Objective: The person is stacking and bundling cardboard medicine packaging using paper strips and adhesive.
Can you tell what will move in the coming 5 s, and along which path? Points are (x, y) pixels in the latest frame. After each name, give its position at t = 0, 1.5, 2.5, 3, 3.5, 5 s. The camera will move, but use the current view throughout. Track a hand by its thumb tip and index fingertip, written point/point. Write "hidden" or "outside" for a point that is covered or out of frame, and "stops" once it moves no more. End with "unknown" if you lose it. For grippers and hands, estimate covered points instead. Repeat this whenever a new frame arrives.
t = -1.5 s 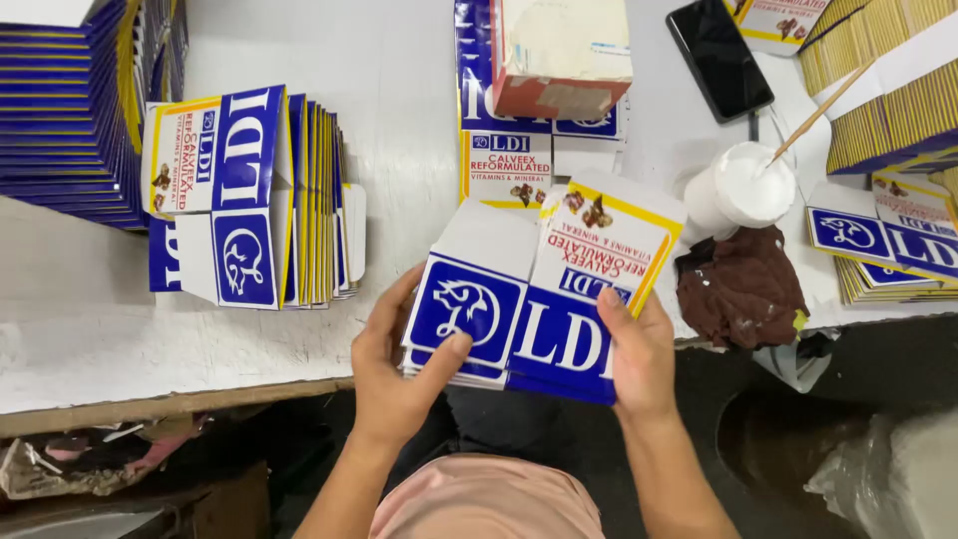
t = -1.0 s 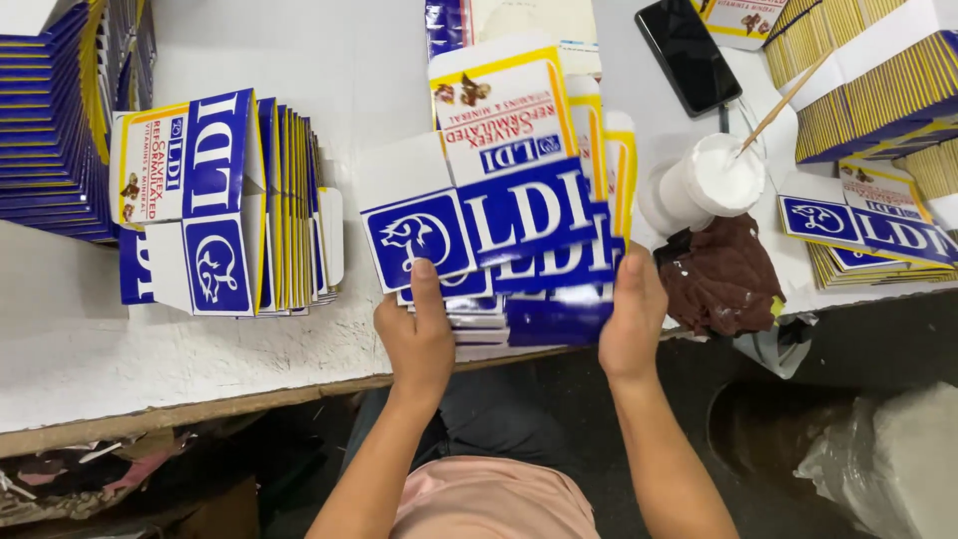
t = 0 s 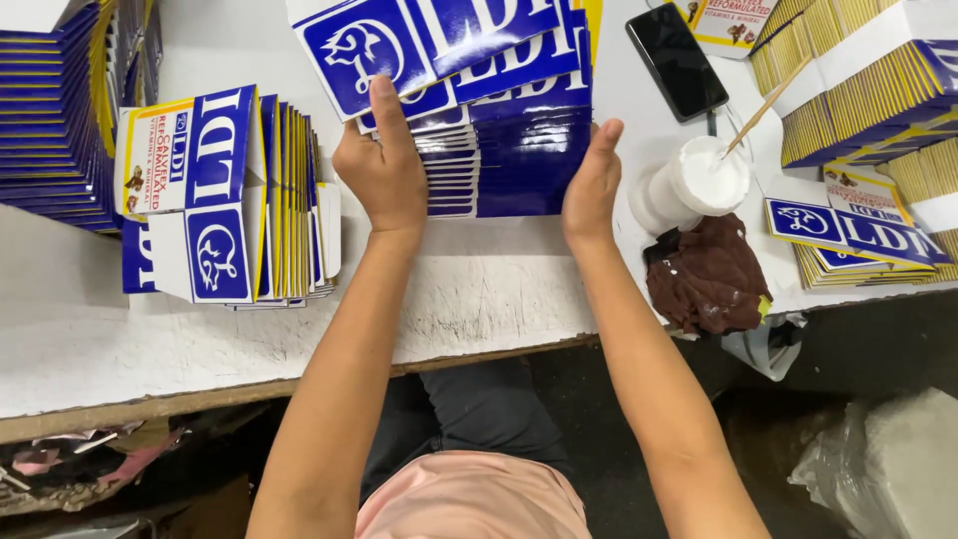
thick batch of flat blue LDI cartons: (479, 93) (462, 93) (452, 105) (443, 104) (453, 121) (507, 233)
left hand: (381, 84)/(399, 106) (351, 133)/(376, 135) (365, 146)/(382, 164) (371, 158)/(387, 173) (368, 146)/(393, 168) (449, 246)/(423, 212)
right hand: (618, 127)/(555, 122) (612, 190)/(585, 185) (612, 184)/(590, 176) (618, 185)/(592, 176) (615, 186)/(591, 176) (580, 222)/(575, 205)

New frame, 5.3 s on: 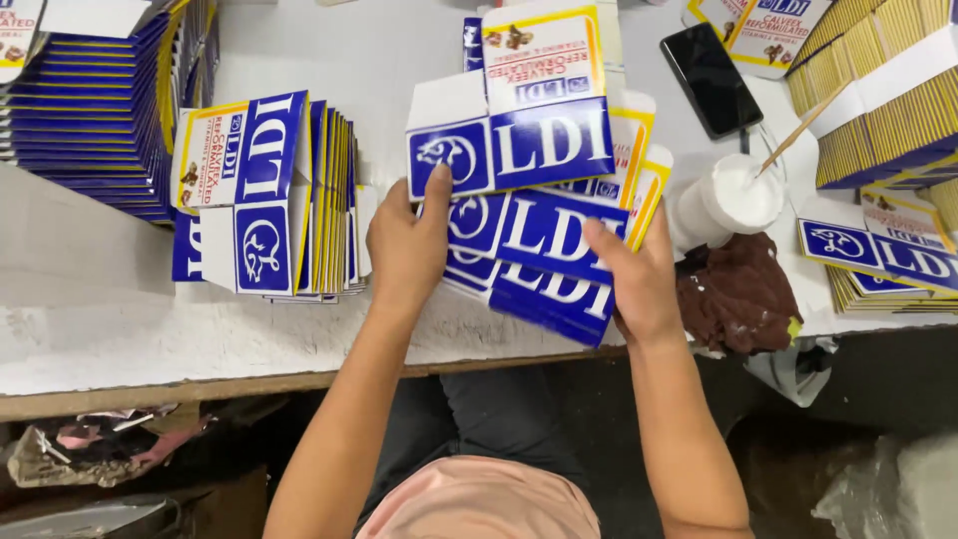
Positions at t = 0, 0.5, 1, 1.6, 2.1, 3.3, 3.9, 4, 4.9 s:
thick batch of flat blue LDI cartons: (531, 187) (524, 141) (506, 155) (505, 208) (523, 152) (487, 141) (525, 287) (531, 282) (572, 314)
left hand: (442, 172)/(436, 197) (409, 132)/(415, 156) (422, 130)/(412, 146) (421, 246)/(399, 232) (431, 160)/(434, 197) (417, 165)/(408, 168) (459, 326)/(403, 241) (456, 317)/(364, 269) (594, 379)/(508, 325)
right hand: (590, 221)/(611, 169) (558, 263)/(616, 153) (636, 159)/(612, 126) (593, 249)/(614, 171) (589, 215)/(636, 173) (673, 177)/(621, 135) (547, 302)/(569, 258) (558, 296)/(584, 257) (612, 326)/(611, 261)

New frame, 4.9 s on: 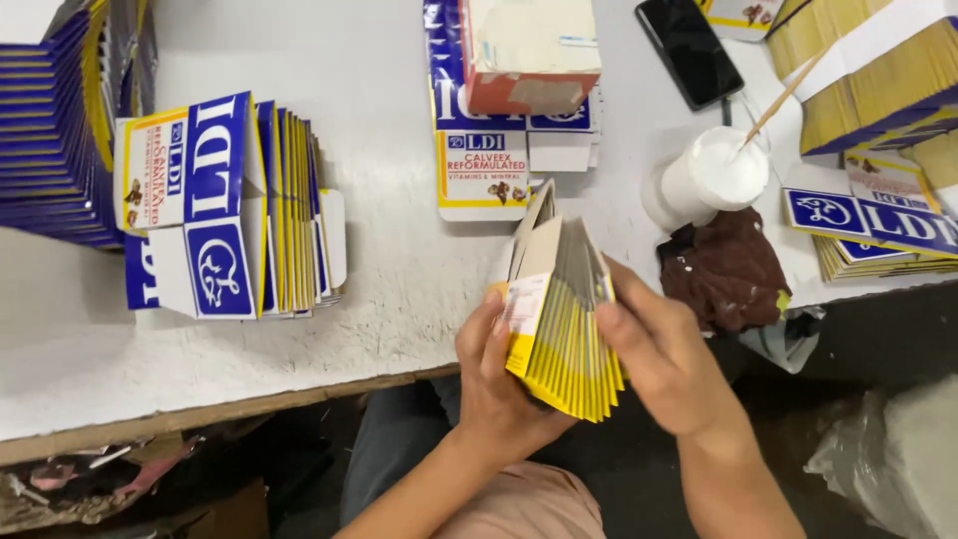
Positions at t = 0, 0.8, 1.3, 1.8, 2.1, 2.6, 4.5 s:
thick batch of flat blue LDI cartons: (557, 307) (571, 304) (573, 302) (575, 303) (574, 303) (566, 305) (194, 264)
left hand: (583, 372)/(489, 325) (559, 350)/(529, 275) (560, 354)/(553, 290) (589, 371)/(559, 278) (574, 366)/(557, 281) (574, 374)/(552, 297) (231, 423)/(171, 357)
right hand: (600, 318)/(595, 247) (584, 328)/(570, 247) (586, 328)/(569, 250) (581, 322)/(566, 249) (585, 319)/(572, 251) (581, 319)/(567, 250) (451, 142)/(374, 148)

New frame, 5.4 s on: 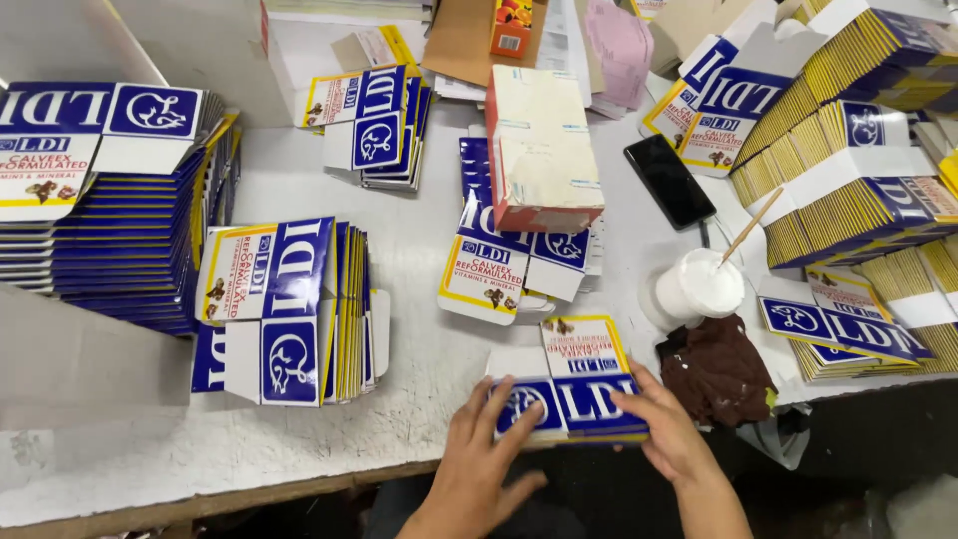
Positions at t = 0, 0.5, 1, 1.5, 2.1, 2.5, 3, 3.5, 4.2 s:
thick batch of flat blue LDI cartons: (569, 389) (571, 365) (509, 378) stops
second batch of flat blue LDI cartons: (281, 307) (281, 307) (281, 307) (322, 286) (411, 261) (416, 249) (442, 195) (481, 179) (486, 190)
left hand: (537, 473)/(524, 398) (542, 439)/(544, 379) (221, 393)/(193, 362) (301, 331)/(276, 319) (314, 330)/(298, 288) (308, 256)/(315, 298) (331, 232)/(339, 256) (373, 242)/(370, 223) (303, 249)/(291, 227)
right hand: (616, 397)/(610, 362) (622, 373)/(648, 335) (431, 348)/(437, 286) (379, 285)/(386, 260) (495, 264)/(492, 245) (476, 257)/(470, 240) (513, 191)/(499, 180) (568, 163)/(553, 151) (608, 185)/(629, 157)

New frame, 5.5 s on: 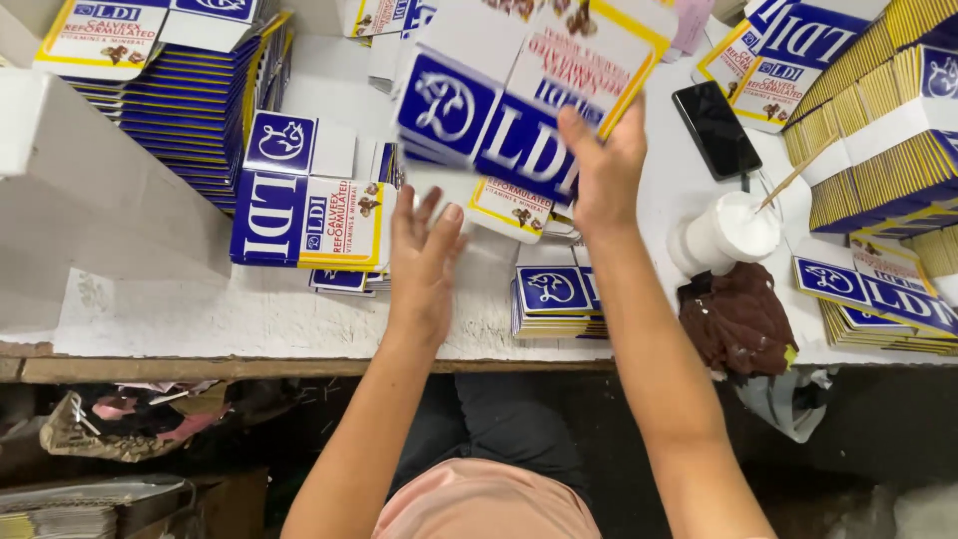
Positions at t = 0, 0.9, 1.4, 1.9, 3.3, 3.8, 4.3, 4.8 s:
second batch of flat blue LDI cartons: (524, 87) (407, 346) (568, 341) (592, 302) (578, 278) stops
third batch of flat blue LDI cartons: (311, 199) (311, 199) (311, 199) (311, 199) (307, 191) (362, 253) (430, 177) (426, 128)
left hand: (447, 216)/(410, 183) (435, 361)/(365, 330) (534, 380)/(511, 300) (549, 311)/(507, 258) (280, 283)/(258, 260) (335, 250)/(307, 203) (320, 217)/(271, 183) (332, 123)/(355, 165)
right hand: (557, 120)/(591, 75) (512, 295)/(502, 300) (632, 355)/(633, 263) (619, 270)/(642, 237) (355, 203)/(386, 149) (459, 239)/(437, 135) (496, 211)/(502, 178) (532, 144)/(516, 130)

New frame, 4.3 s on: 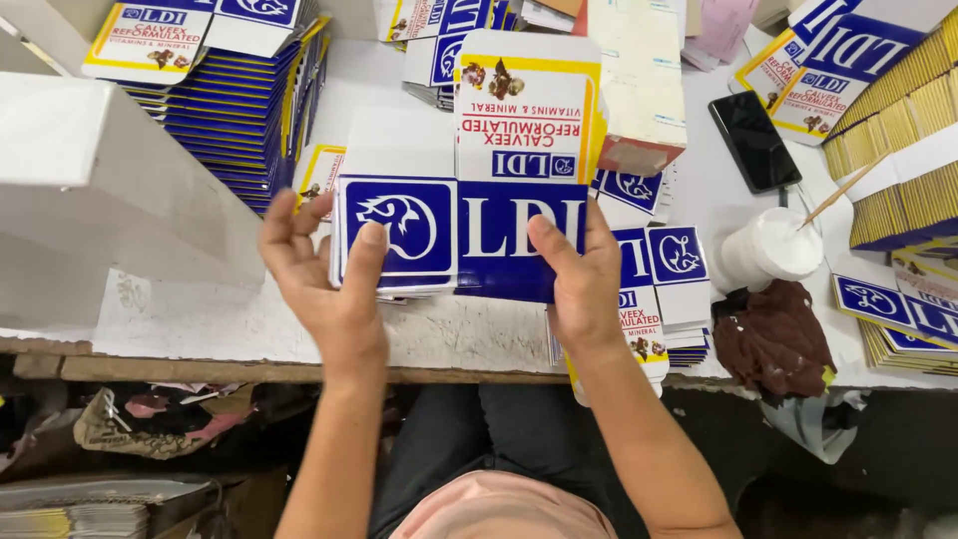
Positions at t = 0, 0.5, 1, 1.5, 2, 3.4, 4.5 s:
third batch of flat blue LDI cartons: (472, 187) (462, 132) (451, 126) (440, 234) (456, 342) (618, 263) (618, 263)
small batch of flat blue LDI cartons: (320, 180) (320, 180) (320, 180) (320, 180) (320, 180) (353, 221) (369, 263)
left hand: (355, 228)/(303, 191) (365, 127)/(384, 170) (363, 123)/(380, 143) (352, 315)/(319, 287) (399, 357)/(329, 296) (338, 390)/(286, 371) (202, 351)/(192, 320)
right hand: (535, 221)/(538, 185) (573, 150)/(552, 134) (647, 119)/(549, 140) (494, 280)/(523, 221) (523, 358)/(553, 317) (357, 188)/(385, 143) (429, 249)/(439, 231)

